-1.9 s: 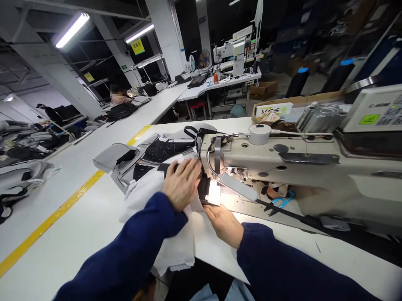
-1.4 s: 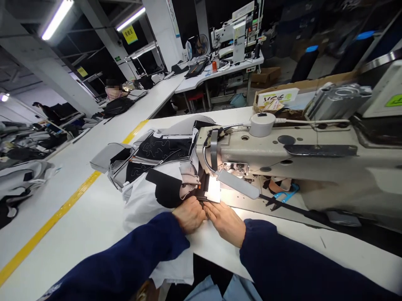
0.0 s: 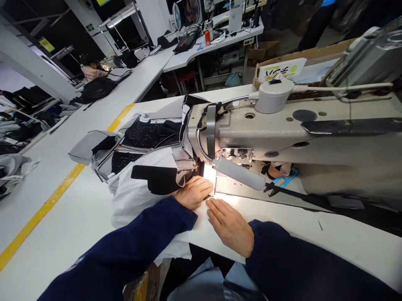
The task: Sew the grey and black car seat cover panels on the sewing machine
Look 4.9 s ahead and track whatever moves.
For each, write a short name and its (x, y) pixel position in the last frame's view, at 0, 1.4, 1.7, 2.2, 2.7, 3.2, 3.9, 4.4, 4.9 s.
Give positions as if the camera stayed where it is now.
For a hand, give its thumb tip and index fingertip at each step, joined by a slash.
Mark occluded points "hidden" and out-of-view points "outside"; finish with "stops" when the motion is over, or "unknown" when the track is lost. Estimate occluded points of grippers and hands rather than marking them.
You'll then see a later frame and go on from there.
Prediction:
left hand: (205, 191)/(215, 189) (207, 178)/(213, 176) (206, 174)/(213, 175) (206, 176)/(210, 178) (206, 176)/(209, 177) (207, 174)/(209, 176) (208, 175)/(209, 172) (208, 176)/(210, 171) (202, 172)/(208, 168)
right hand: (211, 217)/(208, 212) (207, 197)/(206, 183) (208, 195)/(207, 183) (212, 194)/(209, 187) (216, 190)/(209, 188) (213, 189)/(211, 189) (214, 185)/(213, 185) (213, 188)/(212, 188) (216, 200)/(214, 198)

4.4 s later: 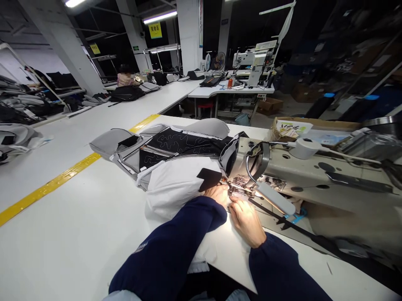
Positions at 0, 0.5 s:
right hand: (233, 208)/(230, 208) (235, 220)/(232, 218)

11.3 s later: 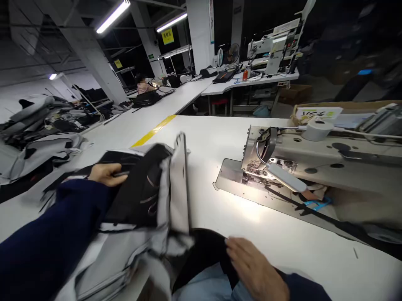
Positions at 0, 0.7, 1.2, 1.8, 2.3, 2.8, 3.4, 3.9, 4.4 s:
grey and black car seat cover: (135, 201) (123, 201) (142, 190) (154, 191) (161, 188) (157, 184) (159, 183) (172, 182) (177, 181)
left hand: (126, 175)/(111, 180) (115, 157)/(91, 165) (164, 163)/(157, 168) (214, 189)/(214, 180) (214, 182)/(222, 178) (213, 181)/(218, 176) (218, 182)/(222, 178) (237, 183)/(238, 177) (242, 183)/(242, 178)
right hand: (236, 263)/(224, 252) (174, 226)/(169, 219) (207, 221)/(196, 205) (215, 197)/(206, 195) (221, 210)/(217, 212) (221, 194)/(222, 199) (222, 194)/(223, 199) (240, 194)/(242, 200) (245, 193)/(247, 201)

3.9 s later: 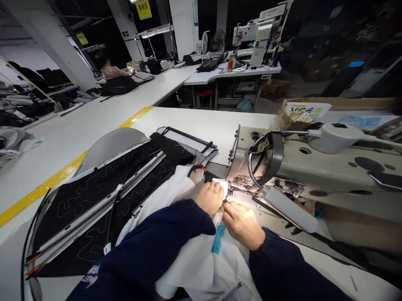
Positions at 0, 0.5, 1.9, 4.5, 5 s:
grey and black car seat cover: (135, 201) (143, 199) (143, 203) (141, 205) (141, 198)
right hand: (224, 212)/(227, 220) (231, 212)/(233, 221) (228, 213)/(227, 215) (210, 231)/(204, 219) (220, 219)/(215, 206)

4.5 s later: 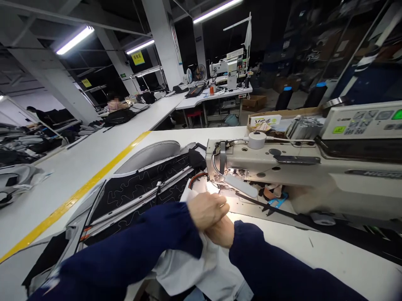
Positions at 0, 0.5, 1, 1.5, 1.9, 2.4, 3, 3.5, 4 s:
grey and black car seat cover: (148, 205) (147, 202) (146, 199) (148, 196) (148, 197) (149, 197) (149, 198) (150, 195) (131, 212)
left hand: (220, 213)/(219, 212) (209, 190)/(206, 192) (208, 198)/(209, 197) (211, 200)/(210, 200) (211, 199)/(211, 199) (211, 200)/(212, 201) (215, 200)/(213, 201) (212, 193)/(212, 194) (168, 186)/(165, 183)
right hand: (203, 222)/(198, 214) (210, 212)/(206, 203) (207, 212)/(207, 213) (211, 211)/(212, 216) (212, 214)/(211, 217) (215, 212)/(213, 212) (211, 215)/(207, 207) (217, 214)/(209, 204) (197, 195)/(187, 184)

